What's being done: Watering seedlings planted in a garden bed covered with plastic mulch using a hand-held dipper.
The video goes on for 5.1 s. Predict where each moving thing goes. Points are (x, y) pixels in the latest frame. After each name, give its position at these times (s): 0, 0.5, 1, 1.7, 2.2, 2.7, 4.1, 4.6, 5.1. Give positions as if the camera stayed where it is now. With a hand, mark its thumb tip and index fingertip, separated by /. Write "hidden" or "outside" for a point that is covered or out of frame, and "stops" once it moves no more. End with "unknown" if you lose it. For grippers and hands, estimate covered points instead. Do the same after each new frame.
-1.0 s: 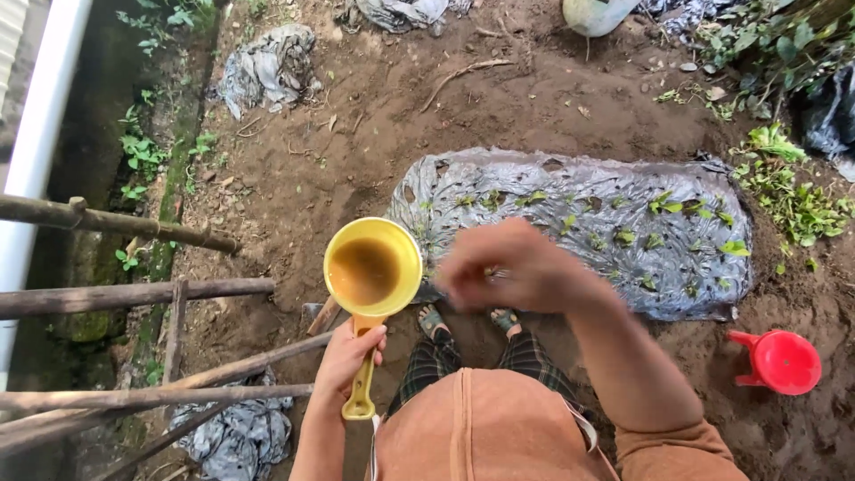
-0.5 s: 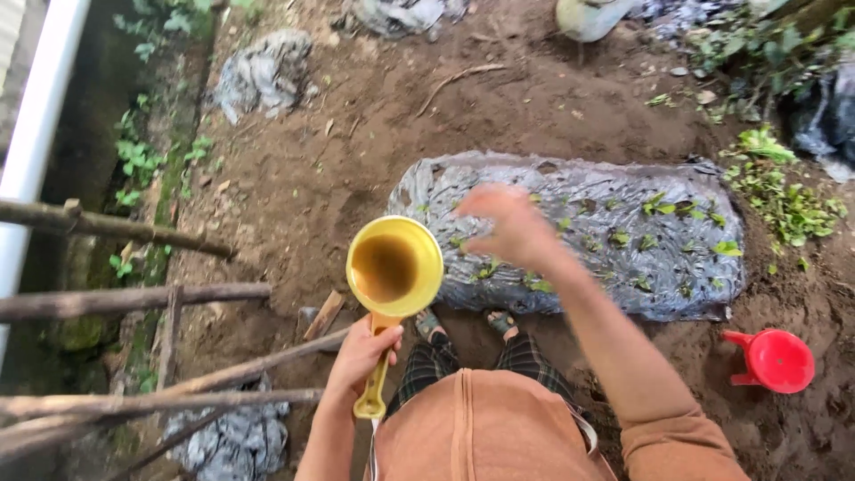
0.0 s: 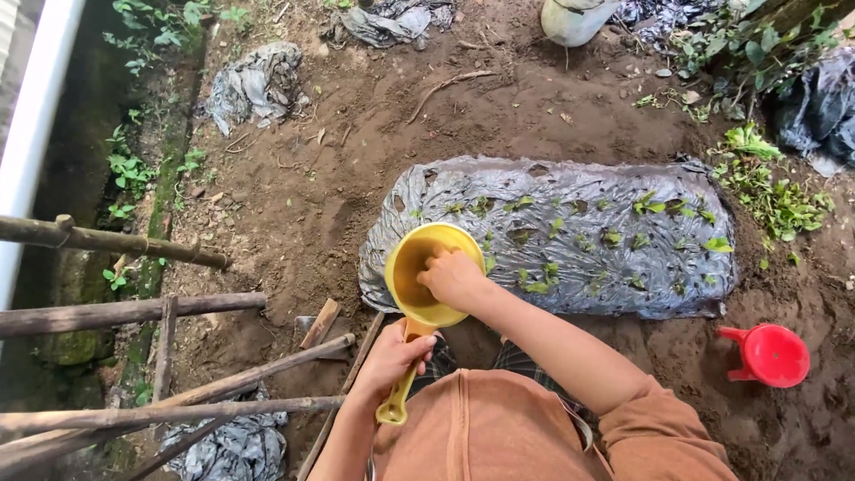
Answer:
yellow plastic dipper with long handle: (429, 294) (388, 289) (414, 296) (429, 285) (486, 281) (544, 286) (548, 294) (547, 288) (615, 300)
left hand: (435, 339)/(430, 335) (398, 334)/(395, 330) (419, 341)/(416, 335) (434, 332)/(427, 329) (487, 328)/(482, 325) (542, 331)/(530, 326) (545, 339)/(534, 335) (543, 334)/(535, 329) (611, 348)/(598, 345)
right hand: (430, 285)/(422, 281) (457, 246)/(459, 252) (412, 287)/(414, 287) (585, 248)/(588, 261) (530, 274)/(518, 249) (557, 290)/(533, 268) (579, 297)/(556, 263) (725, 276)/(724, 256) (587, 296)/(580, 300)

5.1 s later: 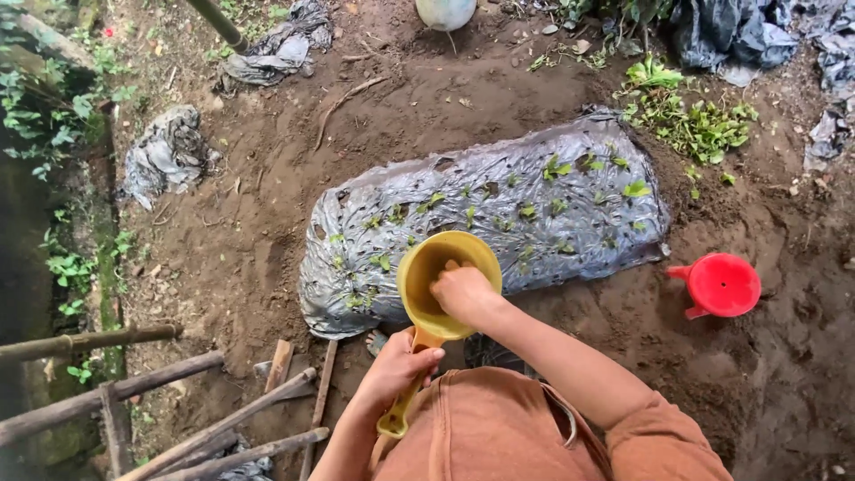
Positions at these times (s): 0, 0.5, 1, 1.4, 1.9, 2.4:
yellow plastic dipper with long handle: (442, 302) (445, 301) (440, 308) (404, 321) (269, 368) (294, 322)
left hand: (443, 352)/(432, 351) (455, 348)/(449, 344) (451, 352)/(447, 347) (416, 368)/(410, 366) (301, 402)/(298, 406) (329, 356)/(328, 346)
right hand: (445, 296)/(444, 300) (649, 245)/(638, 249) (444, 286)/(437, 283) (413, 313)/(407, 300) (287, 320)/(287, 311) (313, 412)/(321, 395)

